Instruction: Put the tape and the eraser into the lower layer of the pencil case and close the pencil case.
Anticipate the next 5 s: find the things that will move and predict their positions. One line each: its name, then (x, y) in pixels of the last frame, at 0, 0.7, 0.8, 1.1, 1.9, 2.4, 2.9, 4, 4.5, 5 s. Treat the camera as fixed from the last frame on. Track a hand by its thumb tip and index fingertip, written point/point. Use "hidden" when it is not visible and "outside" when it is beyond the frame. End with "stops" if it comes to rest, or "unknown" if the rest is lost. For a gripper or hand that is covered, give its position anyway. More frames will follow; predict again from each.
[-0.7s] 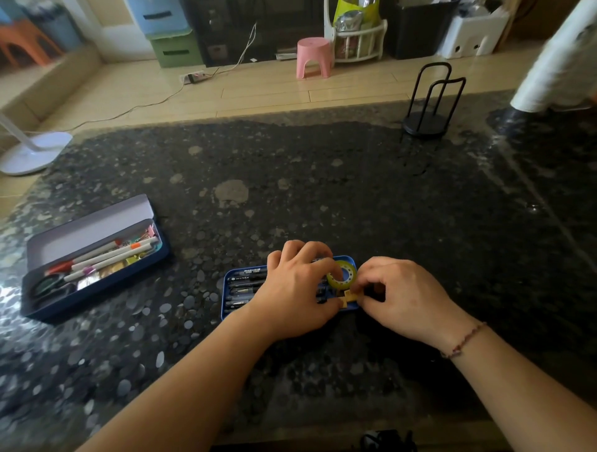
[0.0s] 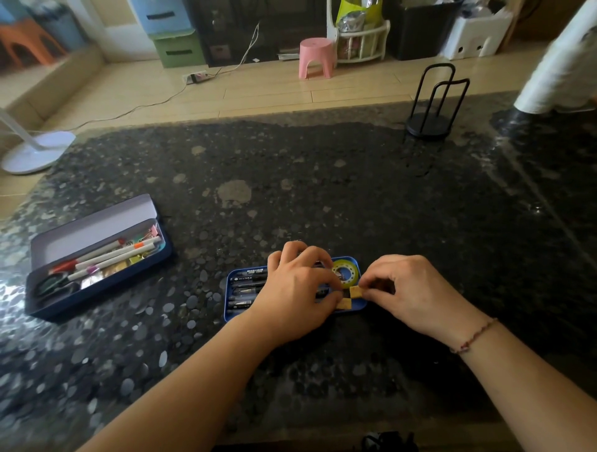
blue tray of black pens: (293, 288) (293, 288) (294, 288) (295, 289) (273, 271) (90, 253) (96, 261) (102, 273) hidden hidden
blue tin pencil case with printed lid: (99, 265) (99, 265) (99, 265) (99, 265) (99, 265) (99, 265) (99, 265) (86, 263) (105, 260) (94, 262)
yellow-green tape roll: (344, 273) (344, 273) (344, 273) (344, 273) (312, 252) (135, 222) (137, 230) hidden hidden hidden
small yellow eraser: (355, 292) (347, 293) (347, 293) (347, 293) (315, 272) (138, 238) (140, 244) (142, 245) hidden hidden
small yellow eraser: (343, 304) (345, 304) (345, 304) (345, 304) (313, 282) (134, 245) (139, 250) (148, 251) hidden hidden
left hand: (344, 296)/(343, 288) (345, 310)/(335, 299) (342, 313)/(332, 302) (347, 316)/(341, 301) (249, 302)/(249, 233) (68, 285)/(56, 225) (75, 288)/(62, 238) outside (81, 256)/(71, 239) (60, 284)/(23, 275)
right hand: (360, 297)/(352, 286) (360, 288)/(357, 289) (361, 289)/(360, 290) (360, 284)/(363, 288) (328, 262)/(338, 274) (154, 221)/(166, 229) (154, 226)/(166, 234) (139, 174)/(135, 196) (119, 241)/(132, 223) (136, 249)/(154, 230)

